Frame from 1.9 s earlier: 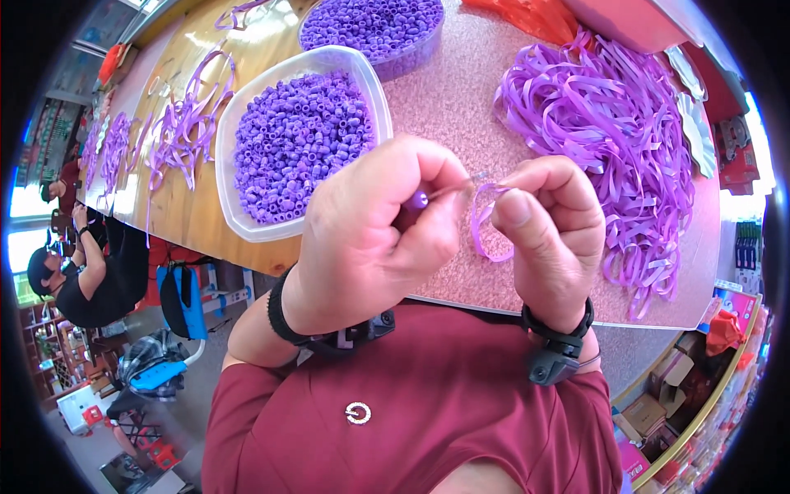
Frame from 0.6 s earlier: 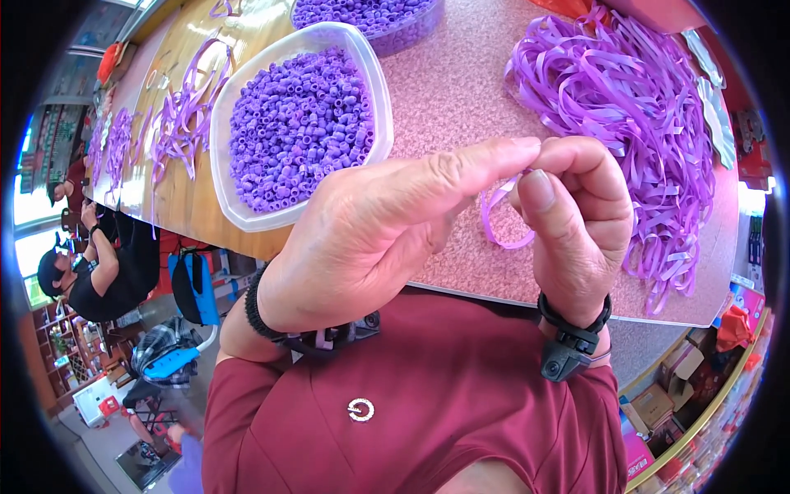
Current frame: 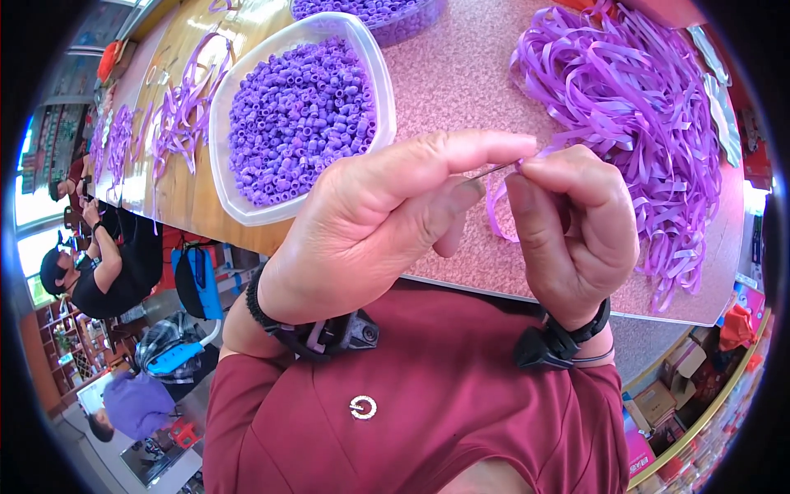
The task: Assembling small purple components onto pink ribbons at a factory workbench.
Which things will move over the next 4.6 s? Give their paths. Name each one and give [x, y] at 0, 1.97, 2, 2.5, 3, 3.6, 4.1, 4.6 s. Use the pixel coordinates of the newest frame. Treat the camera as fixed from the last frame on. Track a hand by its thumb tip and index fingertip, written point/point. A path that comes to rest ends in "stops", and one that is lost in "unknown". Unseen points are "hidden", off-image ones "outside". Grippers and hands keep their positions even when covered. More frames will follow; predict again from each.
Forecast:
thin metal threading hook: [491, 170] [438, 218] [437, 217] [427, 204] [322, 190] [293, 213] [330, 237] hidden
pink-purple satin ribbon: [494, 220] hidden hidden [466, 208] [425, 158] [382, 180] [360, 168] [326, 149]
left hand: [469, 188]/[496, 135] [342, 238]/[388, 218] [340, 236]/[386, 217] [366, 211]/[367, 201] [288, 210]/[274, 211] [263, 229]/[260, 235] [299, 253]/[297, 219] [195, 172]/[213, 183]
right hand: [507, 184]/[526, 168] [395, 237]/[396, 241] [396, 235]/[397, 241] [397, 227]/[394, 212] [470, 143]/[455, 159] [471, 160]/[456, 157] [363, 172]/[367, 173] [458, 154]/[448, 166]

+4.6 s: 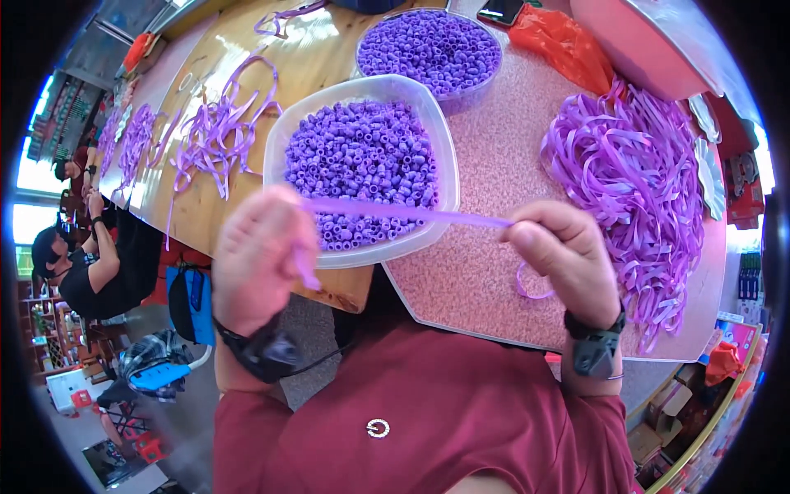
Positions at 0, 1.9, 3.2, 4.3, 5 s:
pink-purple satin ribbon: [422, 214] [316, 110] hidden hidden hidden
left hand: [283, 206]/[300, 221] [106, 50]/[102, 68] [137, 79]/[138, 83] [314, 185]/[330, 171] [323, 187]/[349, 169]
right hand: [517, 230]/[504, 237] [563, 247]/[558, 232] [584, 177]/[571, 183] [593, 157]/[610, 138] [586, 163]/[595, 147]

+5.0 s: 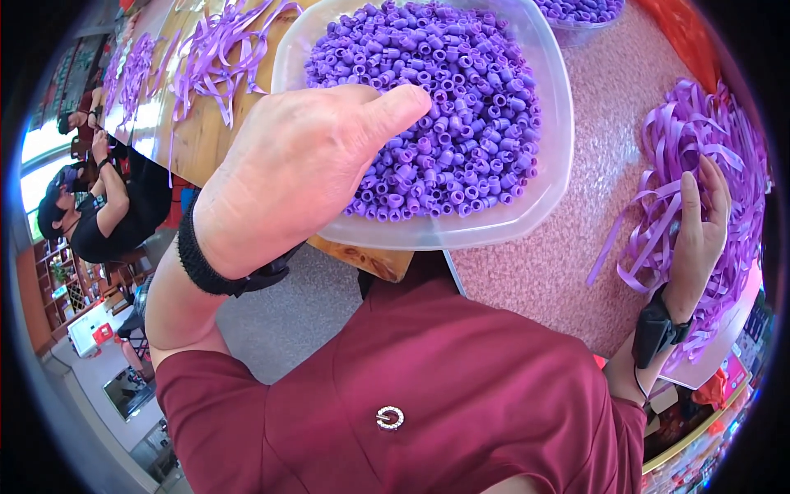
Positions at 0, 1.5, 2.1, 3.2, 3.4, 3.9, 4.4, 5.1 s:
thin metal threading hook: hidden hidden hidden [538, 327] [535, 338] [581, 333] [669, 339] [641, 309]
purple plastic barrel clasp: hidden hidden [544, 229] [568, 340] [566, 350] [614, 342] [689, 312] [656, 300]
left hand: [366, 126]/[410, 104] [379, 130]/[421, 112] [463, 239]/[527, 207] [499, 329]/[522, 323] [502, 340]/[524, 330] [553, 332]/[564, 326] [612, 344]/[650, 348] [573, 300]/[625, 306]
right hand: [691, 175]/[701, 158] [684, 175]/[692, 158] [626, 278]/[635, 205] [555, 355]/[577, 343] [557, 347]/[577, 344] [616, 353]/[614, 332] [706, 302]/[675, 310] [650, 315]/[646, 282]

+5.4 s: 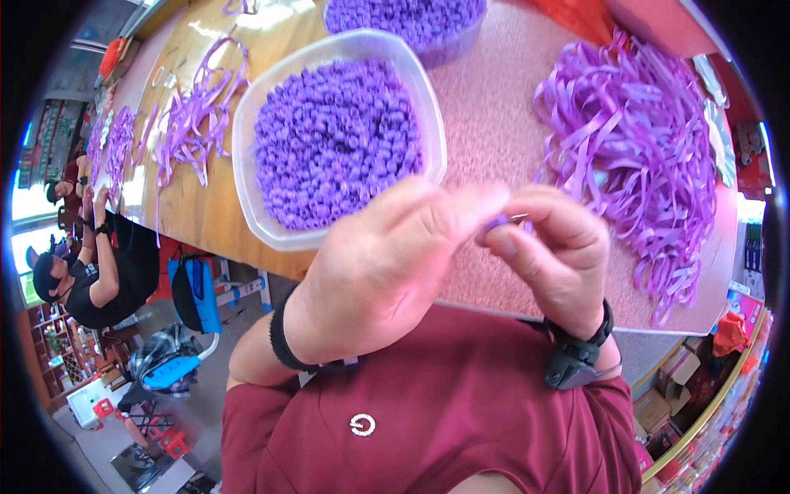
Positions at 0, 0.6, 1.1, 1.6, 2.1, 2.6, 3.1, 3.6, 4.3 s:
thin metal threading hook: [517, 217] [418, 221] [413, 210] [447, 232] [496, 264] [512, 238] [495, 269] [476, 270] [473, 270]
pink-purple satin ribbon: hidden hidden hidden hidden hidden hidden [532, 208] [532, 208] [536, 258]
purple plastic barrel clasp: [496, 224] [401, 231] [399, 220] [361, 239] hidden hidden hidden hidden hidden
small purple plastic plug: hidden hidden hidden hidden [518, 243] [528, 231] [488, 257] [459, 274] [456, 273]
left hand: [454, 234]/[483, 214] [385, 240]/[400, 217] [386, 231]/[401, 208] [351, 246]/[361, 221] [442, 272]/[474, 255] [448, 265]/[479, 238] [442, 278]/[478, 259] [444, 281]/[471, 261] [439, 280]/[466, 261]
right hand: [495, 239]/[490, 211] [421, 1]/outside [412, 15]/[411, 9] [451, 34]/[431, 35] [520, 254]/[478, 229] [535, 244]/[494, 223] [497, 295]/[493, 270] [537, 282]/[543, 234] [522, 327]/[519, 321]

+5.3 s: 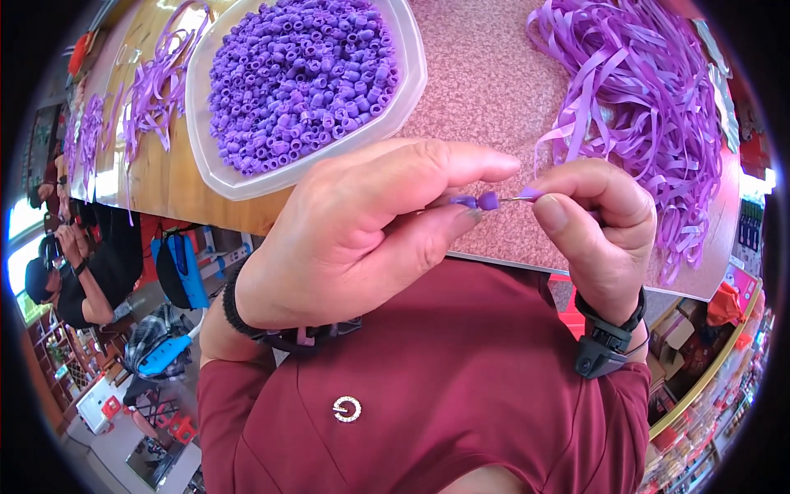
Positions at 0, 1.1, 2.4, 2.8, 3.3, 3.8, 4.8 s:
thin metal threading hook: [511, 199] [497, 192] [451, 247] [226, 189] [254, 192] [253, 141] [260, 63]
pink-purple satin ribbon: [535, 183] [557, 170] [513, 170] [450, 115] [320, 107] [281, 117] hidden
purple plastic barrel clasp: [464, 201] hidden hidden hidden hidden [415, 187] hidden
small purple plastic plug: [488, 200] [479, 195] hidden hidden hidden [441, 190] hidden
left hand: [447, 213]/[497, 166] [459, 204]/[497, 183] [425, 244]/[405, 244] [215, 204]/[207, 215] [226, 202]/[216, 214] [335, 207]/[338, 217] [232, 77]/[241, 60]
right hand: [535, 204]/[534, 192] [520, 208]/[526, 198] [485, 233]/[472, 214] [674, 127]/[659, 111] [610, 185]/[594, 155] [481, 198]/[465, 137] [532, 99]/[527, 90]

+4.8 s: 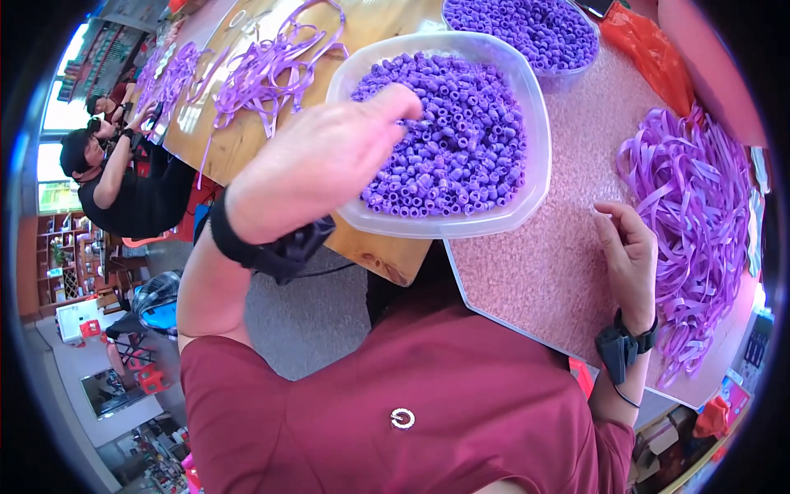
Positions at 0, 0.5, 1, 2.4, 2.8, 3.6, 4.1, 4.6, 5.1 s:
thin metal threading hook: [417, 122] [433, 123] hidden [574, 291] hidden hidden hidden [586, 265] hidden
purple plastic barrel clasp: hidden hidden hidden [558, 288] [513, 263] [519, 265] [518, 244] [566, 272] [559, 258]
small purple plastic plug: hidden hidden hidden hidden hidden hidden [624, 178] [610, 258] [581, 250]
left hand: [390, 123]/[398, 110] [404, 133]/[426, 115] [429, 135]/[456, 114] [527, 283]/[573, 252] [489, 266]/[524, 250] [493, 274]/[531, 250] [496, 250]/[531, 223] [533, 277]/[581, 247] [526, 268]/[569, 236]
right hand: [602, 216]/[600, 208] [594, 225]/[595, 215] [604, 217]/[603, 206] [543, 306]/[560, 284] [597, 194]/[595, 179] [550, 41]/[551, 36] [642, 159]/[612, 146] [636, 248]/[610, 241] [603, 240]/[586, 230]

